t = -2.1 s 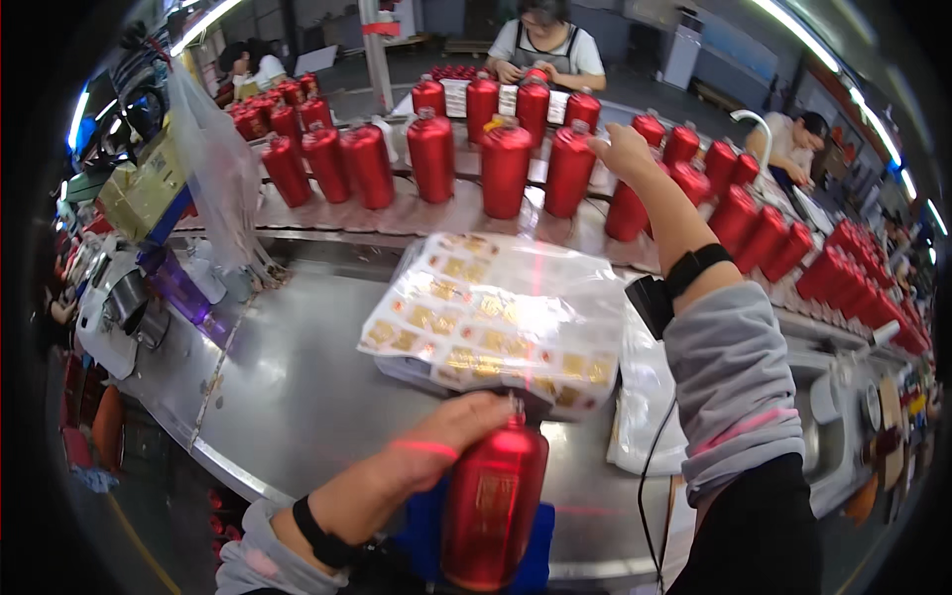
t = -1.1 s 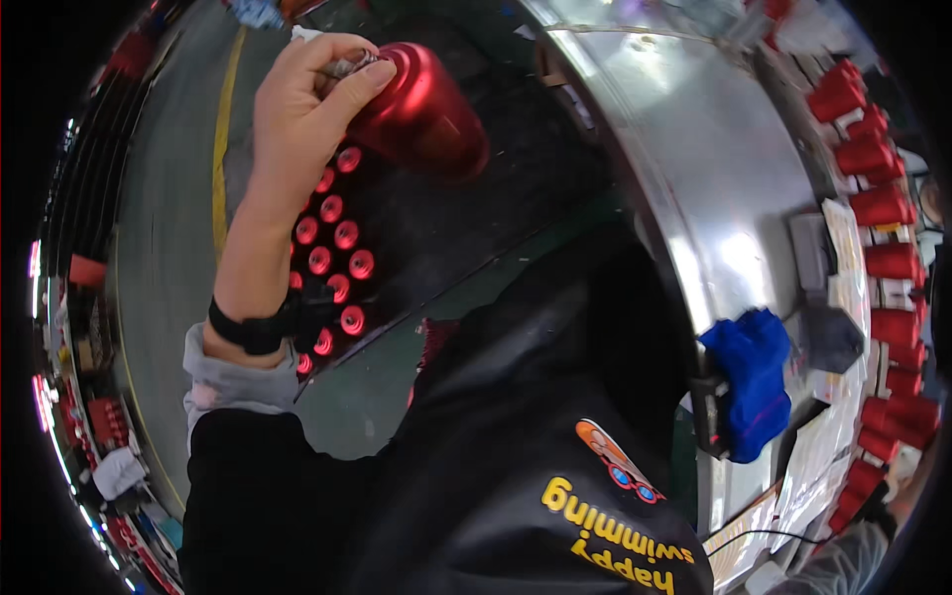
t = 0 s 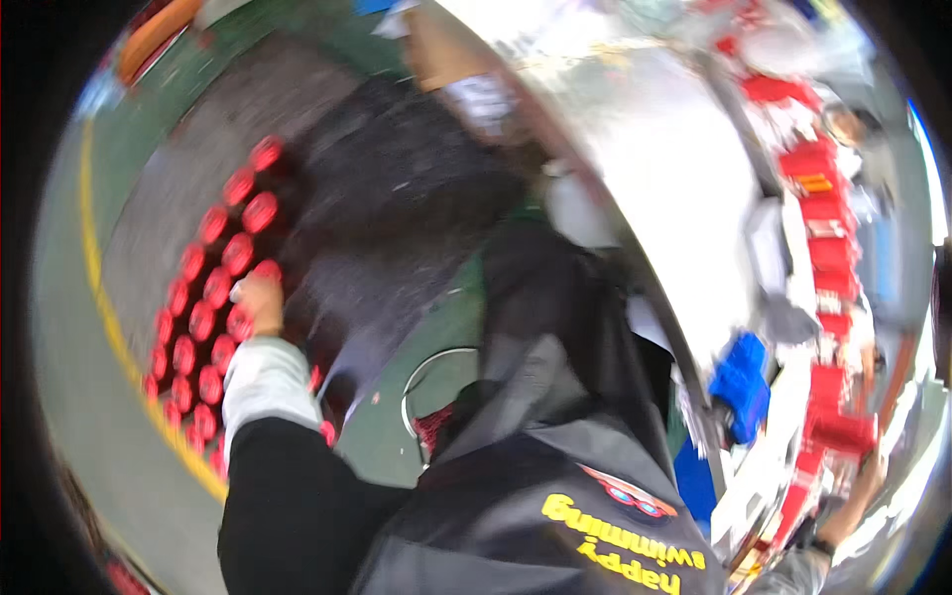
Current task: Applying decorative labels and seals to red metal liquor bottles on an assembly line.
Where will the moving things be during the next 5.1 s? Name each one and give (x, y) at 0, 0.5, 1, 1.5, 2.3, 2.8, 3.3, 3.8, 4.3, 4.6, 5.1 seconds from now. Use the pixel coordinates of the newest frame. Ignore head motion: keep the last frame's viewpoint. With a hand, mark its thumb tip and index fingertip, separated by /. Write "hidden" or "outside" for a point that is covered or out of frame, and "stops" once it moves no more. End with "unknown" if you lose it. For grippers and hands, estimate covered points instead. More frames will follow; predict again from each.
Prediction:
red liquor bottle: (842, 433) (771, 394) (752, 354) (738, 363) (729, 350) (732, 350) (731, 356) (749, 357) stops
gold character label: hidden hidden hidden hidden (796, 304) (797, 375) (801, 388) (815, 404) (794, 371) stops
left hand: (295, 279)/(287, 282) (707, 416)/(762, 381) (742, 417)/(792, 371) (736, 417)/(788, 379) (730, 409)/(781, 363) (731, 416)/(778, 354) (729, 419)/(775, 351) (745, 425)/(788, 361) (791, 387)/(793, 319) (794, 381)/(795, 317) (796, 374)/(795, 315)
right hand: (895, 460)/(900, 447) (848, 386)/(836, 373) (821, 346)/(802, 333) (798, 319)/(789, 293) (803, 327)/(799, 332) (805, 387)/(804, 390) (807, 393)/(807, 394) (831, 400)/(836, 399) (810, 358)/(815, 360) (811, 352)/(814, 355) (811, 347)/(815, 350)

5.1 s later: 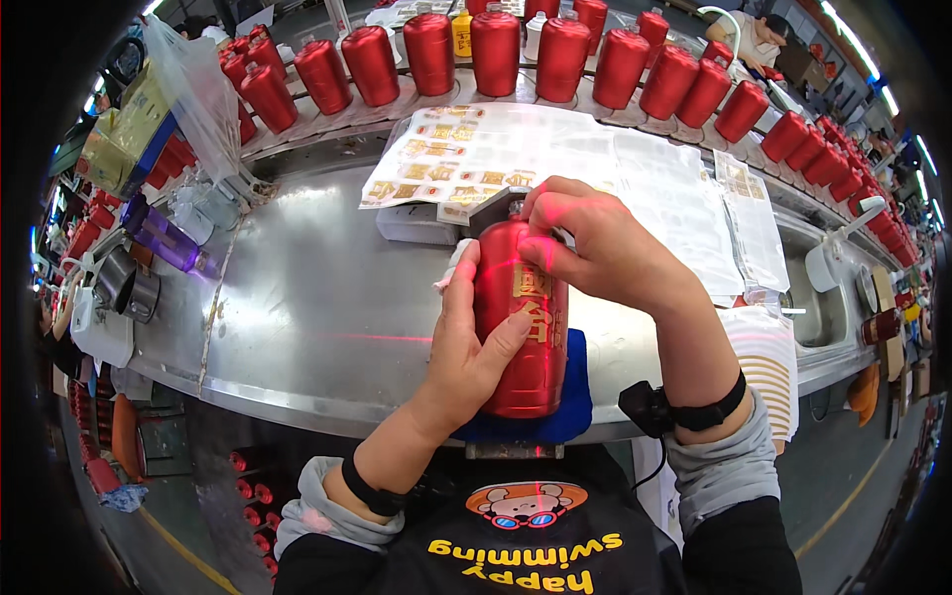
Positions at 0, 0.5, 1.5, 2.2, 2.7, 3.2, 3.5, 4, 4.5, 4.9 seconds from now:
dark green squeegee card: hidden hidden hidden hidden (599, 295) (599, 269) (592, 284) (581, 308) (569, 331) (569, 333)
left hand: (525, 313)/(479, 247) (521, 311)/(475, 247) (509, 300)/(473, 245) (522, 264)/(483, 219) (516, 235)/(499, 223) (514, 233)/(501, 223) (515, 232)/(499, 220) (504, 230)/(498, 223) (506, 309)/(467, 245) (513, 385)/(510, 296)
right hand: (529, 246)/(548, 236) (523, 243)/(544, 233) (545, 362)/(551, 292) (547, 328)/(569, 254) (592, 254)/(593, 247) (591, 275)/(586, 242) (578, 306)/(563, 252) (568, 327)/(543, 269) (572, 360)/(540, 314) (571, 369)/(542, 320)

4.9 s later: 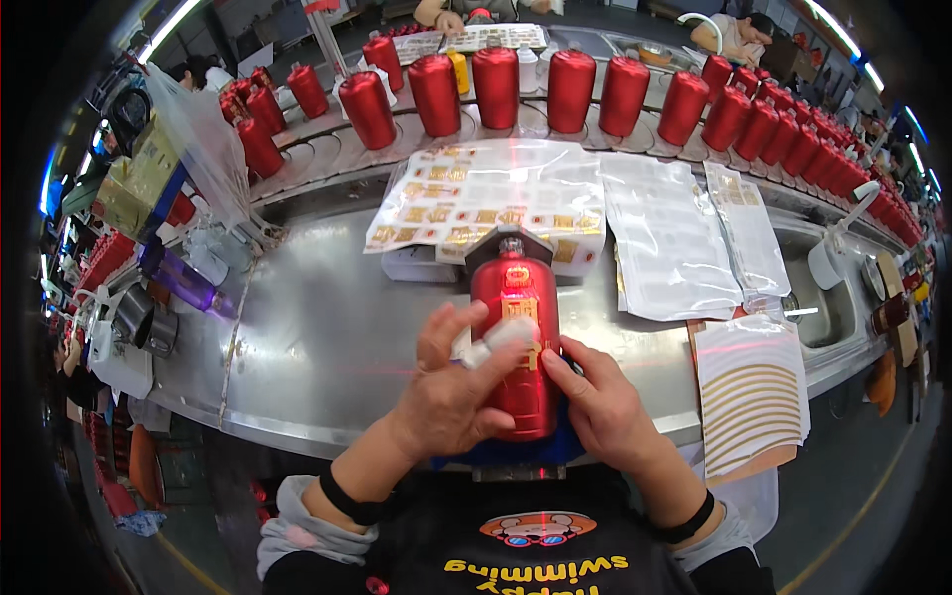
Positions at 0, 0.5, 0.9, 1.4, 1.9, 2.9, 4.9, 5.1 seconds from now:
gold character label: (519, 320) (517, 326) (516, 327) (519, 329) (522, 330) (523, 325) (512, 322) (502, 275)
dark green squeegee card: (571, 363) (570, 367) (569, 367) (611, 350) (578, 288) hidden (525, 399) (494, 338)
left hand: (517, 417)/(509, 333) (488, 270)/(508, 231) (491, 266)/(501, 231) (504, 264)/(505, 243) (511, 277)/(509, 245) (499, 289)/(505, 248) (530, 427)/(476, 345) (514, 428)/(460, 348)
right hand: (576, 397)/(543, 353) (573, 397)/(540, 356) (572, 400)/(538, 358) (603, 345)/(603, 319) (561, 261)/(557, 255) (573, 316)/(544, 271) (520, 388)/(519, 370) (493, 341)/(502, 316)

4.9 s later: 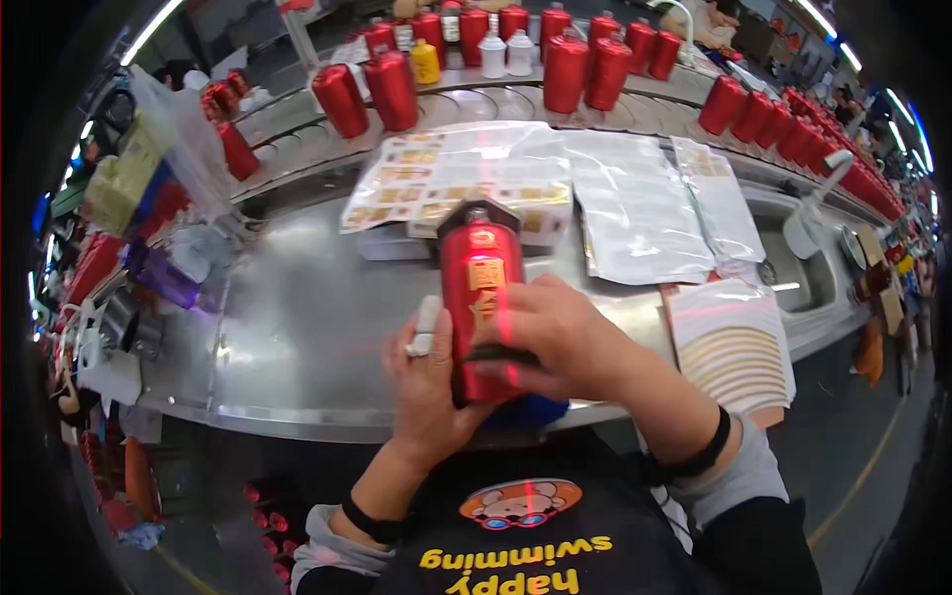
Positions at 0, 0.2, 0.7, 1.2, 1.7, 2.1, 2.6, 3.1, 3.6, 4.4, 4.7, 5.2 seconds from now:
red liquor bottle: (482, 305) (481, 319) (481, 312) (481, 312) (486, 319) (486, 328) (484, 331) (486, 330) (488, 327) (486, 311) (476, 302) (476, 310)
gold character label: (486, 284) (474, 241) (470, 287) (474, 290) (484, 304) (487, 328) (486, 330) (488, 329) (490, 322) (481, 285) (461, 269) (463, 279)
dark green squeegee card: (501, 356) (469, 298) hidden hidden hidden hidden hidden hidden hidden hidden (841, 404) (823, 357)
white translucent cover sheet: (637, 207) (637, 207) (634, 213) (632, 211) (632, 223) (630, 224) (631, 227) (630, 229) (630, 225) (682, 253) (857, 334) hidden
left hand: (510, 389)/(452, 306) (496, 393)/(437, 312) (497, 396)/(436, 313) (499, 395)/(435, 312) (501, 402)/(443, 321) (502, 420)/(443, 333) (503, 423)/(439, 337) (504, 422)/(441, 336) (506, 420)/(447, 331) (498, 393)/(440, 312) (485, 382)/(426, 301) (489, 392)/(424, 308)
right hand: (497, 345)/(494, 326) (468, 301)/(476, 276) (706, 263)/(701, 252) (646, 283)/(648, 264) (621, 160)/(611, 156) (591, 142)/(579, 137) (582, 136)/(581, 132) (586, 143)/(586, 137) (602, 143)/(595, 139) (714, 219)/(719, 209) (859, 371)/(854, 358) (832, 325)/(828, 315)

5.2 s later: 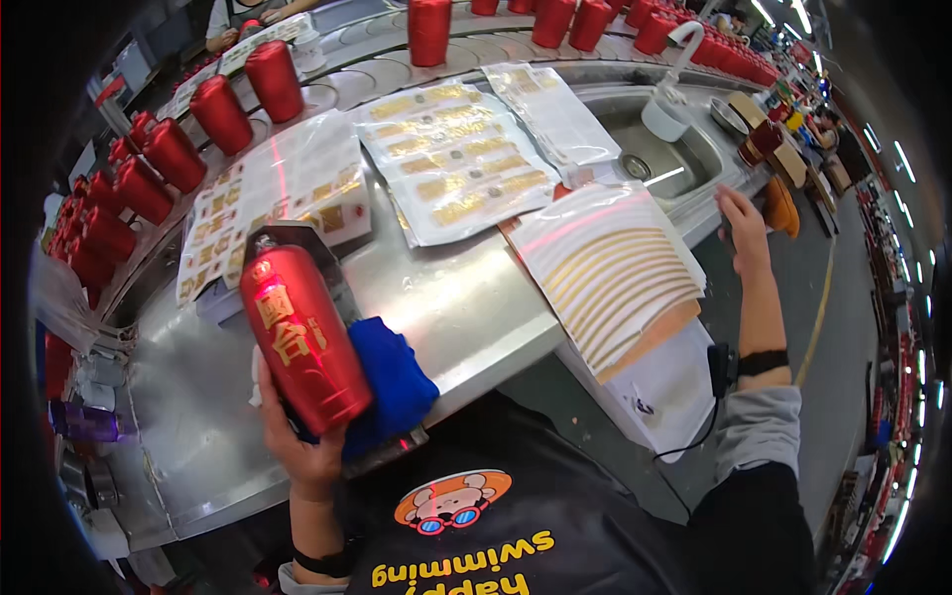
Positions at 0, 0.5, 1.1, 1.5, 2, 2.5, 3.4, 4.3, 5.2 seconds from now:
red liquor bottle: (303, 336) (324, 351) (326, 348) (327, 346) (324, 328) (303, 326) (303, 326) (295, 356) (302, 330)
gold character label: (278, 312) (322, 346) (326, 341) (330, 337) (321, 300) (283, 306) (283, 306) (265, 348) (281, 309)
dark green squeegee card: (724, 231) hidden hidden hidden (350, 54) (413, 273) (507, 241) hidden hidden
gold strip label with green seal: (421, 101) (421, 101) (413, 99) (394, 98) (107, 236) (253, 409) (373, 315) (637, 171) (132, 425)
left hand: (346, 414)/(260, 356) (376, 432)/(281, 374) (376, 429)/(279, 370) (376, 425)/(278, 366) (372, 415)/(280, 351) (289, 410)/(301, 416) (287, 395)/(293, 401) (269, 415)/(283, 431) (242, 340)/(208, 240)
right hand: (723, 195)/(716, 187) (473, 103)/(479, 84) (462, 91)/(472, 88) (438, 68)/(448, 66) (309, 83)/(331, 71) (354, 303)/(369, 297) (449, 254)/(466, 252) (652, 202)/(651, 198) (395, 141)/(432, 106)

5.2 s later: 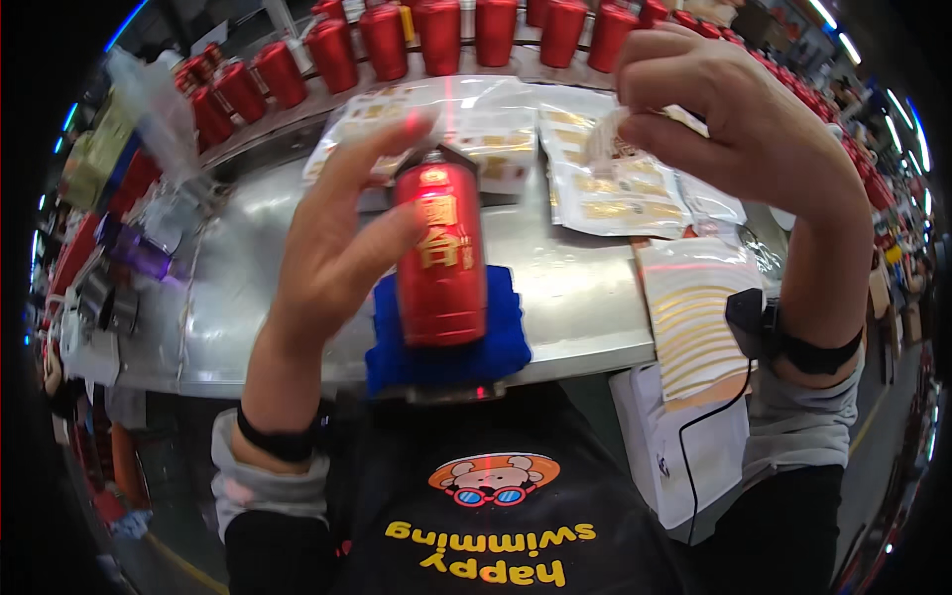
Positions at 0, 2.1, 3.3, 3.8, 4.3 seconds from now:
gold strip label with green seal: (610, 143) (460, 299) stops
left hand: (414, 219)/(414, 121) (412, 288)/(406, 288) (445, 313)/(399, 244) stops
right hand: (629, 127)/(662, 116) (528, 284)/(530, 268) (470, 326)/(496, 238) (471, 324)/(494, 237) (545, 270)/(559, 221)

